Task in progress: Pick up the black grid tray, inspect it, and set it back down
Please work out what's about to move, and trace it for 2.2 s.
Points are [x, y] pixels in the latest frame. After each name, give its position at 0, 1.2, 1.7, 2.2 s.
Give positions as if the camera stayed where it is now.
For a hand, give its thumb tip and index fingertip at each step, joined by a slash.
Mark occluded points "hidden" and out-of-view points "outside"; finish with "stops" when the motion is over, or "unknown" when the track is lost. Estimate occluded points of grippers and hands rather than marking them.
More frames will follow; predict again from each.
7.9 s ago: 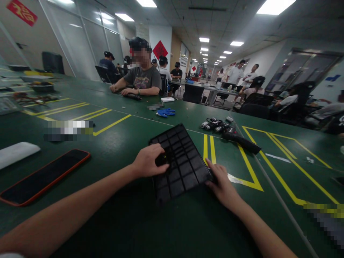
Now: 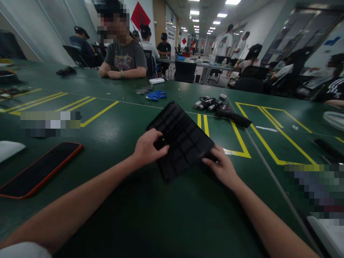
black grid tray: [180, 140] [125, 116] stops
small black plastic bracket: [211, 156] [232, 141] stops
left hand: [166, 145]/[162, 139] [164, 155]/[175, 151] outside/[215, 229] outside/[226, 233]
right hand: [205, 157]/[203, 146] [191, 195]/[188, 172] [173, 244]/[161, 211] [159, 238]/[151, 212]

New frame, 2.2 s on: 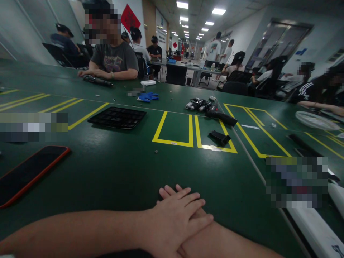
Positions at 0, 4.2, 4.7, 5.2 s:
black grid tray: [118, 118] [191, 153] [192, 154] [185, 147]
left hand: outside/[216, 220] [177, 151]/[173, 154] [170, 146]/[171, 145] [171, 149]/[167, 142]

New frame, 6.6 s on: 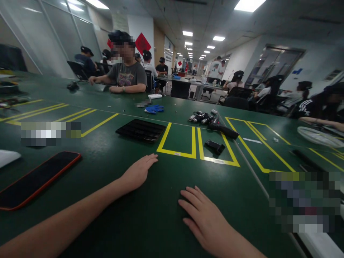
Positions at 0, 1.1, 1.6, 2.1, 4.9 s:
black grid tray: [141, 130] [141, 130] [141, 130] [142, 129] [194, 161]
left hand: [146, 166]/[157, 161] [163, 171]/[163, 162] [151, 147]/[150, 151] [147, 132]/[137, 134] [178, 160]/[178, 161]
right hand: [187, 222]/[177, 204] [202, 189]/[193, 178] [211, 148]/[214, 141] [213, 149]/[214, 141] unknown

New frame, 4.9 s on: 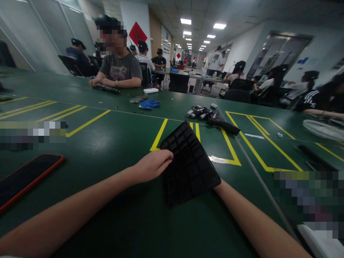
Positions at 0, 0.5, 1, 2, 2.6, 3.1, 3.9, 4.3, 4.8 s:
black grid tray: [189, 163] [189, 164] [169, 137] [131, 128] stops
left hand: [171, 162]/[171, 162] [174, 167]/[172, 156] [161, 142]/[155, 138] [159, 191]/[178, 182] [150, 200]/[171, 190] [156, 147]/[162, 139] outside/[201, 254] [175, 192]/[183, 172] [153, 152]/[155, 152]

